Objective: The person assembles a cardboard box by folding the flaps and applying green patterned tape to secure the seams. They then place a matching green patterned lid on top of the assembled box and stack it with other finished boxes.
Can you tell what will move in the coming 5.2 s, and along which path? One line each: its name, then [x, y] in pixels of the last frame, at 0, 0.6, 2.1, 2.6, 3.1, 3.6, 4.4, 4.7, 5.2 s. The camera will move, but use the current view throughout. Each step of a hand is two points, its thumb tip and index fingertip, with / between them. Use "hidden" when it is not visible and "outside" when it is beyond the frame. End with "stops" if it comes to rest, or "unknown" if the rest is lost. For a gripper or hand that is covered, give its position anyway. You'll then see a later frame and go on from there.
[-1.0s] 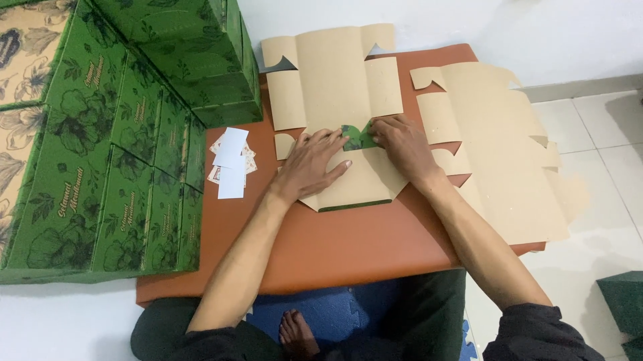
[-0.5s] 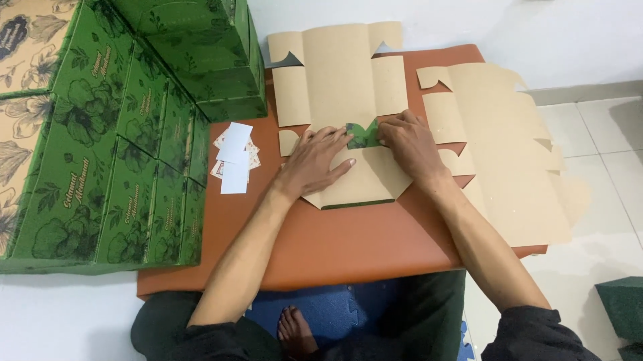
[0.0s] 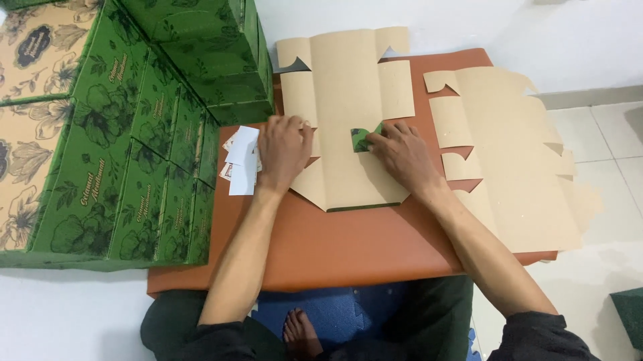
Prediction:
left hand: [307, 127]/[302, 127] [324, 144]/[328, 120] [325, 151]/[316, 124] [346, 213]/[345, 200] [342, 160]/[347, 156] [321, 126]/[317, 119] [326, 129]/[293, 95] [321, 130]/[287, 94] [338, 153]/[317, 110]
right hand: [373, 147]/[370, 141] [369, 142]/[360, 131] [370, 149]/[361, 112] [396, 142]/[391, 131] [436, 134]/[402, 125] [405, 121]/[420, 116] [415, 111]/[443, 89] [381, 137]/[401, 106] [360, 157]/[354, 135]

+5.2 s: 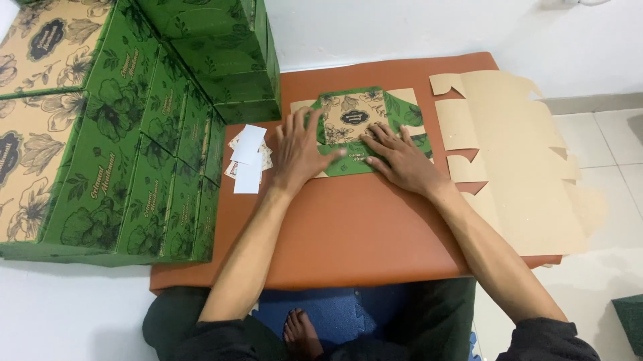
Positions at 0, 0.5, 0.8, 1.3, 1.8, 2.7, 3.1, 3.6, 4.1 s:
green floral cardboard box blank: [356, 132] [356, 132] [356, 131] [356, 131] [358, 132] [361, 137] [365, 144] [365, 148] [364, 150]
left hand: [343, 154]/[323, 110] [355, 173]/[336, 119] [353, 174]/[334, 120] [353, 176]/[332, 122] [338, 142]/[315, 109] [303, 119]/[320, 127] [336, 163]/[337, 161] [351, 176]/[355, 148] [352, 166]/[353, 152]
right hand: [365, 158]/[359, 136] [354, 168]/[359, 136] [360, 167]/[359, 136] [369, 169]/[363, 141] [376, 152]/[363, 142] [431, 115]/[414, 100] [401, 133]/[406, 159] [376, 158]/[367, 149] [374, 157]/[372, 150]

